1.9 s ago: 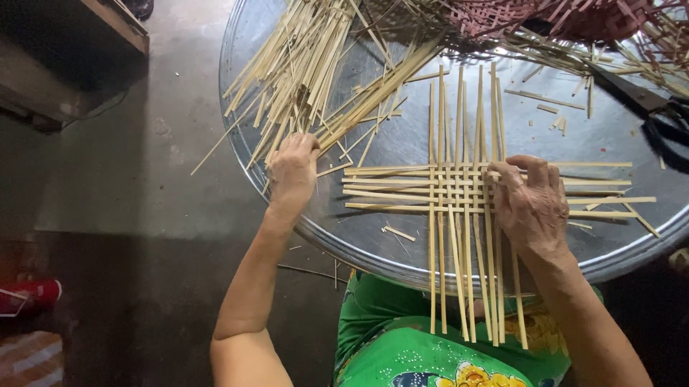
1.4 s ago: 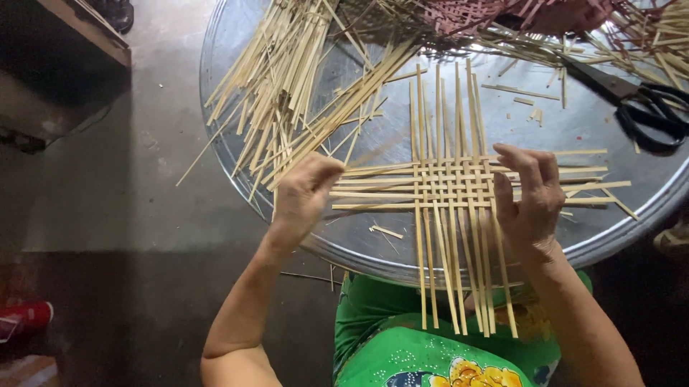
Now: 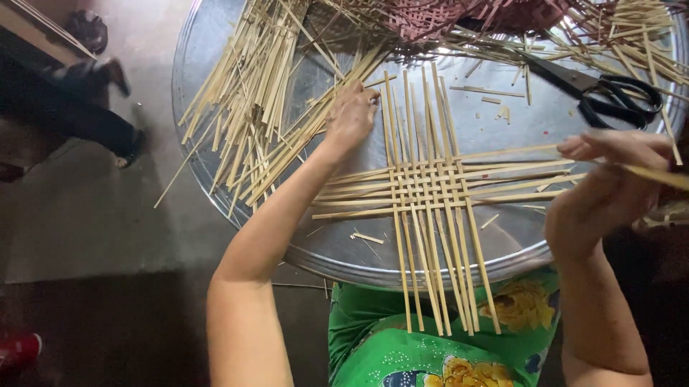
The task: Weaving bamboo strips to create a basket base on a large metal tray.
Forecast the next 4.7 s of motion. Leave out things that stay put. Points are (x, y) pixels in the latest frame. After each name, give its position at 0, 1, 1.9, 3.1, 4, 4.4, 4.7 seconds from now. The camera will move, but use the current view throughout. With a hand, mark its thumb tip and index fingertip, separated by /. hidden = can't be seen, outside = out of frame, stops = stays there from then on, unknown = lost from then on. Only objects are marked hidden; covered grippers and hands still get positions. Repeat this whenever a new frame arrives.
woven bamboo lattice: (428, 185) (428, 185) (429, 212) (421, 211) (414, 210) stops
long bamboo strip: (655, 175) (494, 152) (451, 163) (442, 165) (438, 170) stops
left hand: (374, 107)/(377, 100) (384, 101)/(380, 98) (398, 170)/(384, 136) (383, 175)/(371, 173) (390, 201)/(377, 174) (389, 200)/(374, 178) (390, 200)/(374, 182)
right hand: (616, 164)/(598, 141) (456, 120)/(448, 116) (426, 160)/(418, 155) (423, 185)/(406, 168) (420, 175)/(415, 173) (410, 171)/(405, 172) (405, 176)/(406, 177)

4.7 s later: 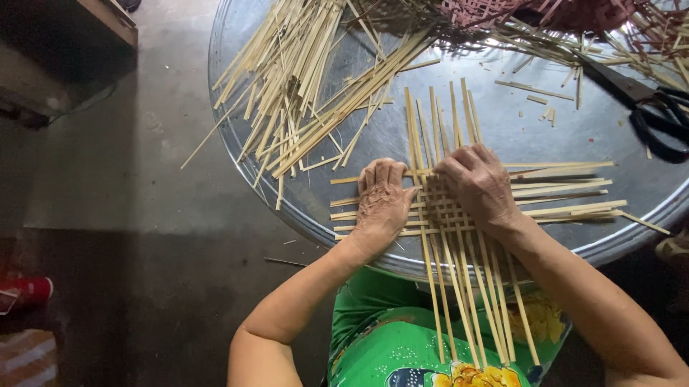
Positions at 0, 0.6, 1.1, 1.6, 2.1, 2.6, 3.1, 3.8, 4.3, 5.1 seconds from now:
woven bamboo lattice: (452, 202) (453, 203) (456, 202) (462, 204) (459, 202) (465, 203) stops
long bamboo strip: (470, 169) (471, 171) (485, 161) (433, 154) (416, 131) (414, 129) (481, 161) (483, 163) (453, 144) (438, 134)
left hand: (419, 191)/(405, 170) (420, 186)/(407, 165) (450, 183)/(445, 170) (435, 159)/(433, 168) (428, 154)/(433, 156) (426, 155)/(427, 153) (436, 173)/(431, 174) (473, 181)/(475, 163) (460, 152)/(462, 156) (448, 155)/(450, 149)
right hand: (439, 168)/(441, 170) (435, 170)/(436, 174) (462, 188)/(451, 185) (450, 133)/(438, 131) (426, 107)/(426, 96) (439, 94)/(443, 100) (451, 178)/(442, 175) (515, 175)/(494, 200) (475, 140)/(466, 137) (444, 95)/(454, 88)

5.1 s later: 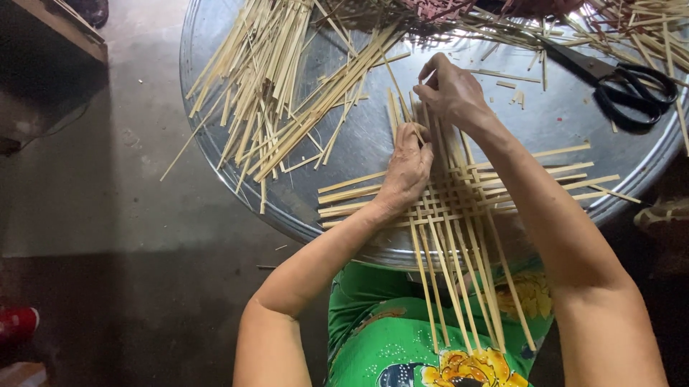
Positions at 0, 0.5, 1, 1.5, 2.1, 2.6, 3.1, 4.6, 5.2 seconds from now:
long bamboo strip: (415, 126) (458, 149) (468, 152) (469, 149) (450, 148) (448, 146) (449, 142) (457, 139) (441, 136)
left hand: (426, 146)/(427, 140) (440, 143)/(438, 151) (457, 155)/(470, 144) (474, 160)/(463, 150) (457, 144)/(456, 144) (456, 142)/(454, 146) (455, 143)/(449, 149) (463, 139)/(456, 144) (441, 143)/(445, 139)
right hand: (417, 88)/(426, 79) (444, 156)/(437, 150) (509, 141)/(485, 151) (492, 162)/(483, 186) (451, 107)/(449, 110) (440, 108)/(449, 104) (437, 101)/(446, 92) (445, 73)/(449, 79) (441, 80)/(440, 74)

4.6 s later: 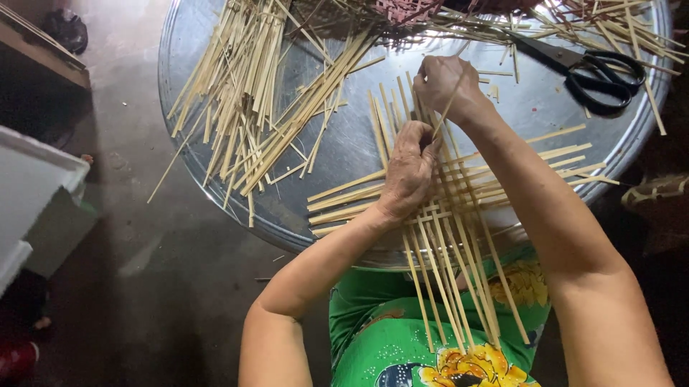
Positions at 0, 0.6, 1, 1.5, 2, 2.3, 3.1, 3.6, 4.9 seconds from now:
long bamboo strip: (433, 138) (418, 136) (436, 143) (441, 152) (453, 146) (458, 142) (448, 150) (447, 151) (441, 159)
left hand: (439, 138)/(433, 143) (420, 143)/(423, 138) (434, 138)/(431, 146) (427, 143)/(425, 134) (475, 154)/(469, 142) (476, 136)/(465, 143) (463, 135)/(458, 136) (453, 136)/(456, 132) (440, 179)/(434, 156)
right hand: (419, 74)/(424, 79) (414, 81)/(412, 75) (460, 131)/(463, 126) (487, 126)/(479, 110) (480, 153)/(483, 151) (468, 128)/(463, 117) (472, 128)/(479, 126) (473, 127)/(479, 126) (440, 140)/(453, 136)

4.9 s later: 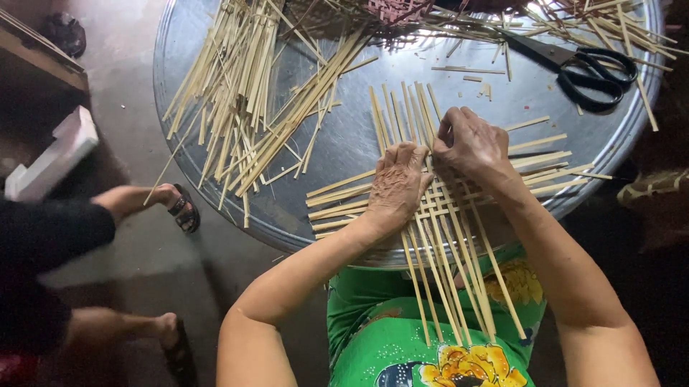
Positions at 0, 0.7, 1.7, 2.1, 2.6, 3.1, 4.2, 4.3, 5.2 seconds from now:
left hand: (432, 176)/(426, 154) (432, 176)/(426, 154) (434, 180)/(425, 163) (435, 179)/(427, 162) (415, 190)/(405, 162) (410, 183)/(407, 168) (416, 171)/(427, 159) stops
right hand: (432, 138)/(444, 134) (445, 155)/(448, 149) (446, 167)/(447, 158) (444, 163)/(445, 155) (426, 178)/(428, 157) (427, 180)/(434, 161) (431, 177)/(439, 162) (434, 173)/(438, 160) (438, 149)/(443, 141)

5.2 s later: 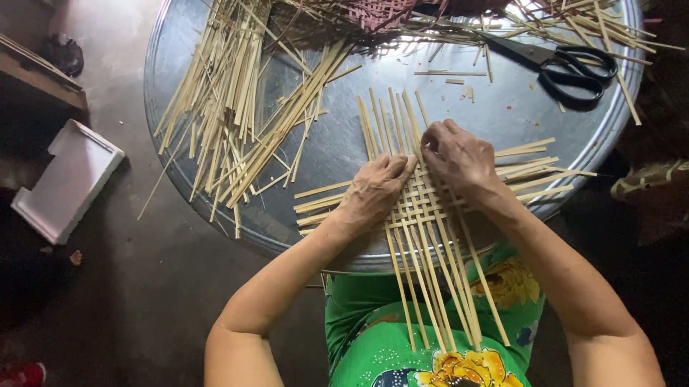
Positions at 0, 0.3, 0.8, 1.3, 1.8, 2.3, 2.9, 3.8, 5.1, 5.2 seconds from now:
woven bamboo lattice: (419, 195) (417, 194) (417, 194) (416, 194) (417, 194) (418, 195) (414, 193) (412, 192) (407, 181) (407, 180)
long bamboo strip: (423, 168) (422, 166) (421, 167) (422, 167) (421, 167) (419, 168) (419, 167) (423, 163) (418, 155) (417, 154)
left hand: (397, 174)/(414, 161) (395, 175)/(414, 157) (392, 174)/(414, 157) (392, 174)/(411, 158) (389, 174)/(398, 167) (391, 199)/(393, 179) (376, 197)/(375, 177) (375, 192)/(379, 167) (390, 169)/(408, 150) (390, 171)/(409, 151)
right hand: (423, 151)/(428, 142) (423, 154)/(428, 144) (426, 151)/(427, 141) (451, 141)/(454, 133) (462, 144)/(460, 143) (457, 166)/(455, 152) (455, 166)/(456, 161) (415, 177)/(408, 168) (426, 161)/(419, 152) (424, 160)/(415, 152)

